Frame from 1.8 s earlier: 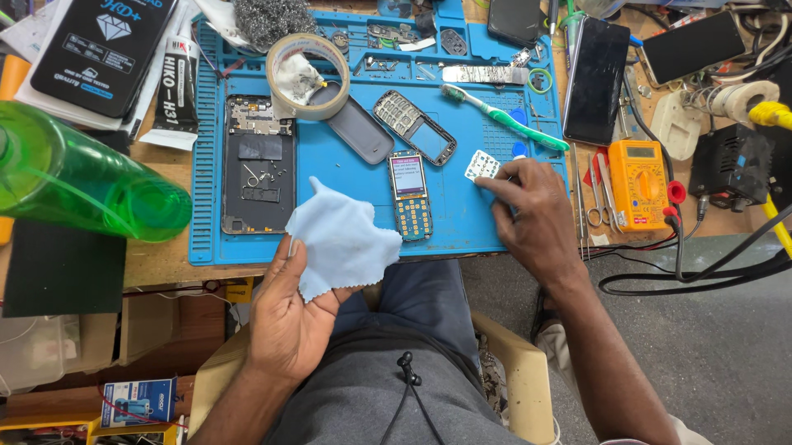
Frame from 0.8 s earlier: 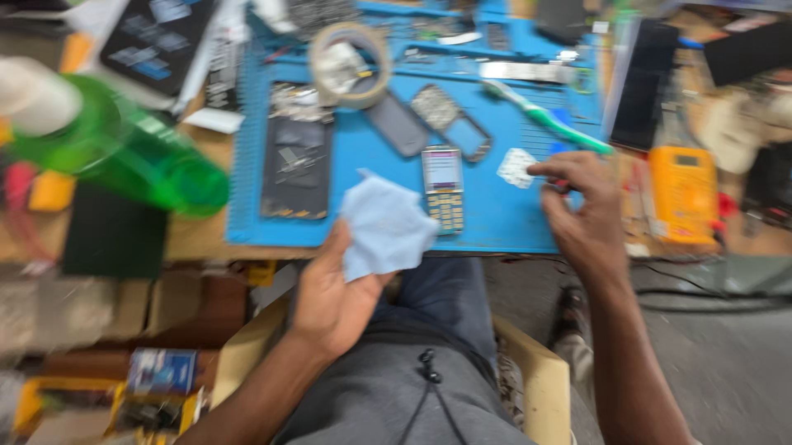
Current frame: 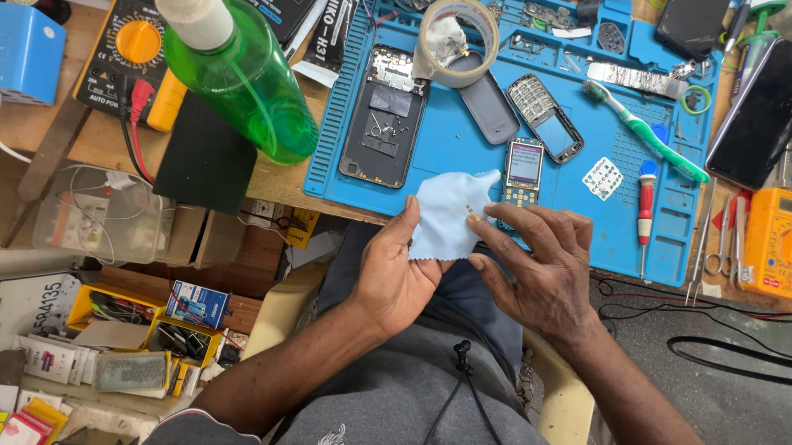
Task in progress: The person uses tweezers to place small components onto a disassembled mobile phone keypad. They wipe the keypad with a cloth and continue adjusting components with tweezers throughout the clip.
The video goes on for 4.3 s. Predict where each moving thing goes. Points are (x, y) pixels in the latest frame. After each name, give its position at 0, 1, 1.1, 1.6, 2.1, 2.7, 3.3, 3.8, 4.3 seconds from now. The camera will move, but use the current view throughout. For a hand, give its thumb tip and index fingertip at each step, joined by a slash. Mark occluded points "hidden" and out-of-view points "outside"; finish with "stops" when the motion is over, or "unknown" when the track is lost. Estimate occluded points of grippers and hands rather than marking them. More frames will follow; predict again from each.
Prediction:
light blue cleaning cloth: (450, 215) (449, 208) (449, 208) (430, 196) (497, 194) (451, 183) stops
left hand: (404, 199)/(447, 192) (401, 193)/(441, 185) (400, 191)/(441, 183) (365, 179)/(420, 166) (434, 171)/(480, 168) (365, 230)/(387, 182) (437, 225)/(432, 181) (430, 227)/(431, 183) (447, 229)/(448, 207)
right hand: (467, 259)/(473, 223) (464, 260)/(470, 220) (469, 258)/(472, 221) (507, 231)/(563, 175) (530, 235)/(594, 185) (496, 246)/(498, 211) (447, 232)/(447, 192) (467, 250)/(460, 219) (500, 234)/(491, 210)

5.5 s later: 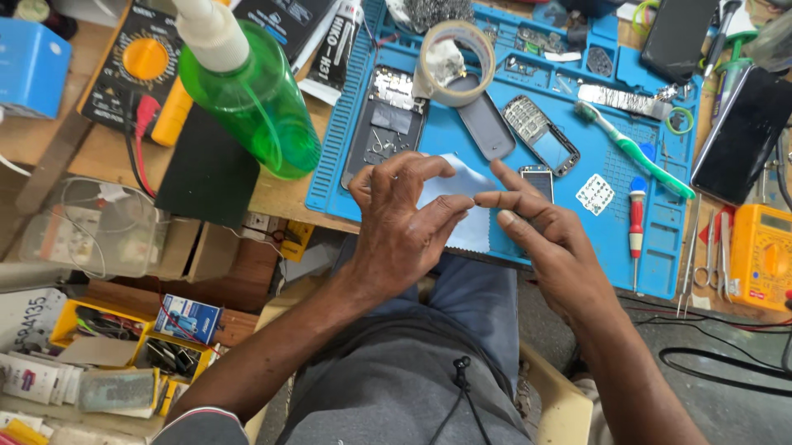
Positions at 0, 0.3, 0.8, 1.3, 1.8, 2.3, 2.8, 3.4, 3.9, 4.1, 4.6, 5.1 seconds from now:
left hand: (464, 219)/(470, 204) (481, 216)/(493, 200) (495, 195)/(492, 186) (482, 170)/(504, 178) (474, 180)/(503, 181) (498, 250)/(516, 214) (508, 271)/(530, 243) (499, 266)/(516, 234) (503, 265)/(518, 233) (503, 265)/(518, 233) (508, 258)/(521, 229) (456, 224)/(454, 213)
right hand: (500, 220)/(478, 204) (512, 228)/(483, 204) (522, 225)/(512, 186) (509, 196)/(511, 178) (509, 188)/(515, 175) (555, 217)/(557, 214) (544, 233)/(551, 222) (553, 237)/(550, 222) (554, 242)/(543, 222) (555, 240)/(542, 221) (553, 240)/(541, 222) (646, 219)/(648, 215)

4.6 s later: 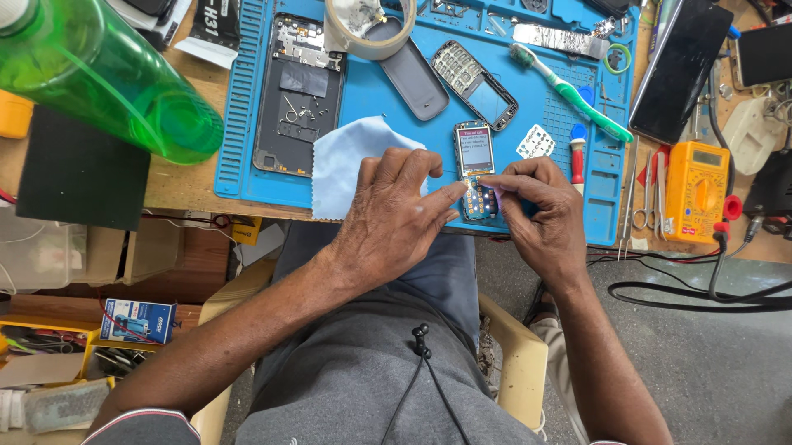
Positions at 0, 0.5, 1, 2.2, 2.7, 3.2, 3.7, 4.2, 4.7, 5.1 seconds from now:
left hand: (452, 218)/(463, 186) (386, 189)/(380, 177) (361, 197)/(358, 168) (425, 173)/(415, 152) (413, 162)/(407, 157) (415, 127)/(433, 138) (411, 140)/(443, 147) (447, 178)/(461, 162) (454, 225)/(458, 190) (452, 228)/(458, 191)
right hand: (500, 194)/(486, 176) (590, 161)/(592, 157) (423, 210)/(407, 188) (445, 195)/(431, 156) (513, 184)/(521, 130) (481, 172)/(484, 143) (441, 152)/(448, 143) (475, 163)/(485, 159) (500, 198)/(508, 189) (498, 196)/(507, 188)

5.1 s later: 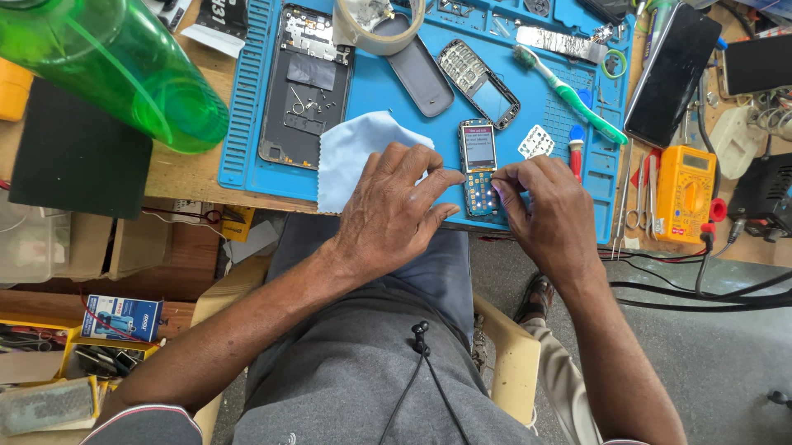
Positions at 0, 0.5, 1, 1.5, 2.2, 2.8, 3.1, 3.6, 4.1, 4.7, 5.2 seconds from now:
red-handled screwdriver: (575, 163) (575, 163) (575, 163) (575, 163) (575, 163) (575, 163) (575, 163) (575, 163) (575, 163) (581, 174) (606, 185)
left hand: (452, 216)/(458, 178) (450, 214)/(455, 179) (451, 216)/(456, 179) (450, 215)/(454, 181) (450, 218)/(452, 183) (453, 217)/(461, 184) (450, 214)/(455, 181) (459, 209)/(463, 187) (457, 208)/(464, 182) (456, 193)/(438, 189) (436, 191)/(426, 186)
right hand: (495, 185)/(504, 178) (513, 199)/(504, 178) (504, 210)/(490, 181) (503, 211)/(488, 181) (512, 209)/(491, 180) (511, 212)/(490, 180) (511, 210)/(492, 180) (510, 207)/(489, 180) (507, 208)/(490, 181) (574, 191)/(590, 170) (589, 200)/(607, 175)

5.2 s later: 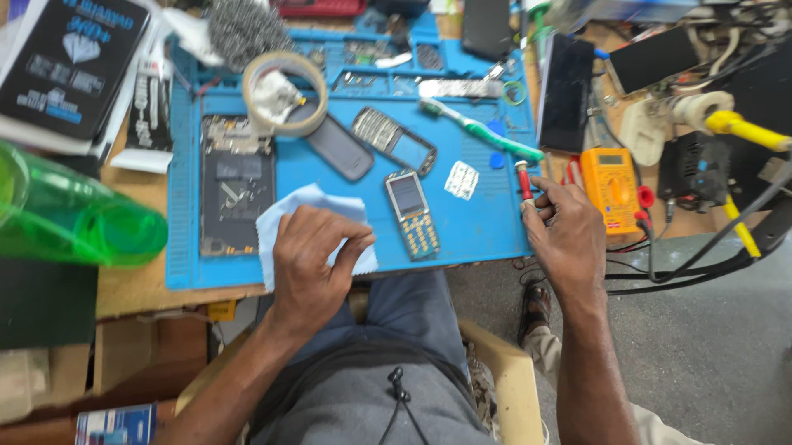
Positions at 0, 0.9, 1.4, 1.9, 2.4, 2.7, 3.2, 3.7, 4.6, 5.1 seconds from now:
white keypad dome sheet: (462, 180) (462, 180) (462, 180) (460, 180) (460, 180) (459, 181) (458, 180) (458, 181) (434, 186) (451, 188)
long metal tweezers: hidden hidden (565, 201) (544, 219) (542, 219) (544, 219) (540, 215) (543, 215) (552, 215) (572, 212)
red-handled screwdriver: (526, 192) (538, 179) stops
left hand: (371, 241)/(361, 239) (324, 268)/(316, 249) (393, 275)/(417, 247) (434, 217)/(451, 201) (431, 220)/(448, 200) (427, 220)/(446, 201) (429, 219)/(446, 199) (426, 219)/(446, 198) (404, 196)/(432, 179) (446, 176)/(488, 155)
right hand: (525, 205)/(534, 179) (556, 199)/(567, 202) (542, 204)/(569, 189) (502, 212)/(530, 207) (499, 211)/(525, 207) (502, 211)/(531, 207) (501, 208)/(530, 199) (502, 206)/(531, 198) (516, 203)/(544, 197) (539, 200)/(574, 195)

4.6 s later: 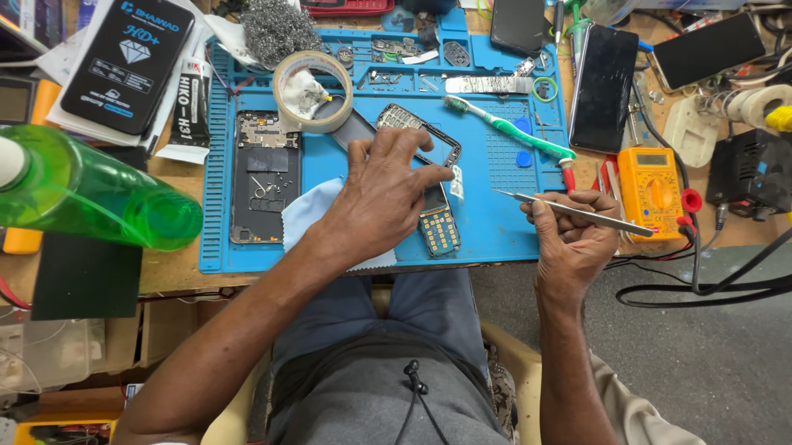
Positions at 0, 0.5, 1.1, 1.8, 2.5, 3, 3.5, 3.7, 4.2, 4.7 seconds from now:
light blue cleaning cloth: (318, 219) (318, 219) (318, 219) (318, 219) (318, 219) (318, 219) (318, 219) (306, 230) (311, 228) (330, 218)
white keypad dome sheet: (455, 183) (473, 185) stops
long metal tweezers: (575, 213) (596, 209) (597, 209) (557, 181) (555, 186) (550, 181) (432, 241) (426, 246) (421, 263) (433, 266)
left hand: (421, 191)/(450, 175) (465, 173)/(509, 150) (493, 145)/(515, 139) (463, 199)/(479, 164) (426, 168)/(436, 127) (370, 183)/(361, 135) (308, 270)/(297, 237) (293, 286)/(286, 265) (317, 251)/(325, 240) (321, 282)/(351, 254)
right hand: (541, 200)/(571, 195) (566, 198)/(606, 193) (566, 198)/(608, 191) (515, 177)/(546, 158) (512, 181)/(542, 163) (512, 179)/(544, 160) (398, 247)/(415, 221) (395, 251)/(411, 225) (388, 257)/(403, 240) (395, 259)/(411, 241)

